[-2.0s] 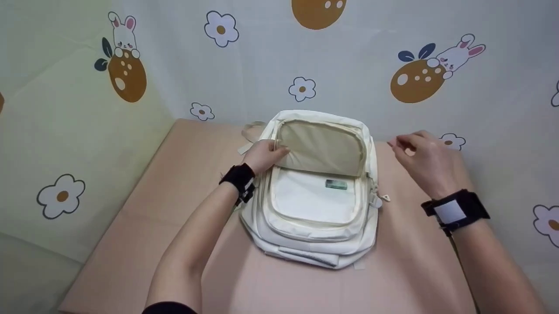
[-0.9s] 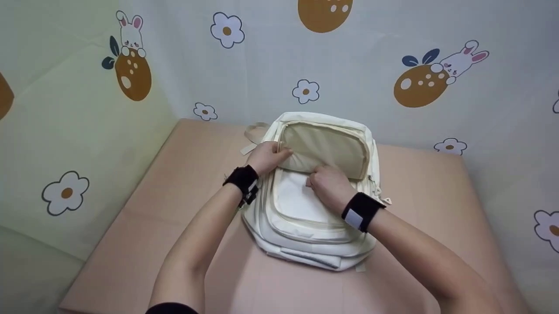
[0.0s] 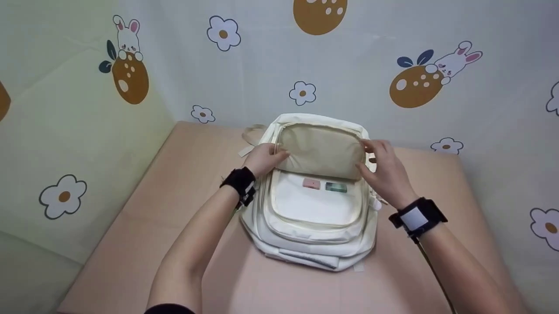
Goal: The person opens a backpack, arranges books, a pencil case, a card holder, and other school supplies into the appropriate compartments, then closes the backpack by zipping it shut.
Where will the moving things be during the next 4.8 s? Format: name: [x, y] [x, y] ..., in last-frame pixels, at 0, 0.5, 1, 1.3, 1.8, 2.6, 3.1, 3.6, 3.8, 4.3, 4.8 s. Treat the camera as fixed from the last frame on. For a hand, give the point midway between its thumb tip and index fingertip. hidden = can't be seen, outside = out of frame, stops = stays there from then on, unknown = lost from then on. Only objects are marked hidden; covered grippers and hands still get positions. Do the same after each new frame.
left hand: [279, 158] [282, 162] [282, 174] [278, 194] [276, 203] [275, 188] [267, 172] [266, 174] [265, 175] [265, 175] [262, 183]
right hand: [358, 154] [360, 165] [362, 180] [361, 200] [356, 213] [348, 220] [343, 220] [337, 213] [315, 203] [272, 206] [273, 207]

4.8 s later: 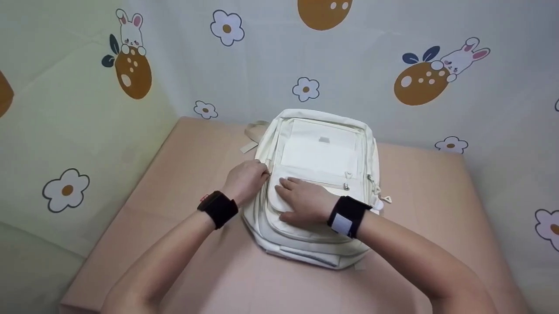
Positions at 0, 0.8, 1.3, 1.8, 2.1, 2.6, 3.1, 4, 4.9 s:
left hand: [264, 179] [261, 190] [261, 190] [261, 191] [259, 198] [259, 210] [260, 210] [263, 218] [275, 222]
right hand: [274, 203] [287, 213] [303, 218] [308, 218] [309, 219] [309, 218] [337, 221] [339, 223] [360, 217]

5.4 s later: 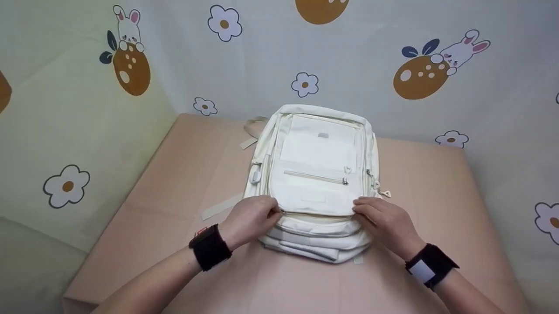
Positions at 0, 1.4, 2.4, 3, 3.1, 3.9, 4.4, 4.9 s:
left hand: [273, 218] [283, 210] [282, 211] [280, 211] [280, 212] [309, 218] [315, 217] [315, 216]
right hand: [352, 214] [351, 217] [309, 229] [338, 229] [344, 230] [343, 227] [341, 227] [363, 217]

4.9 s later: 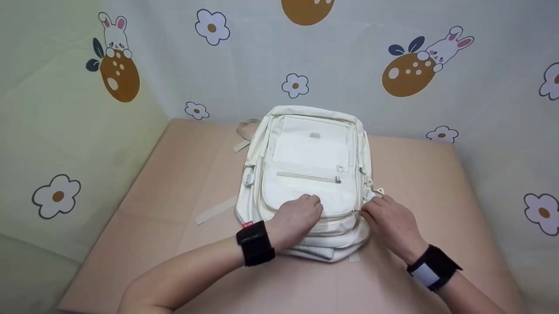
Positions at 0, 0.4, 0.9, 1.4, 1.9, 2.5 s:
left hand: [309, 216] [310, 216] [339, 217] stops
right hand: [356, 215] [357, 211] [357, 212] [357, 211] [361, 194] [357, 178]

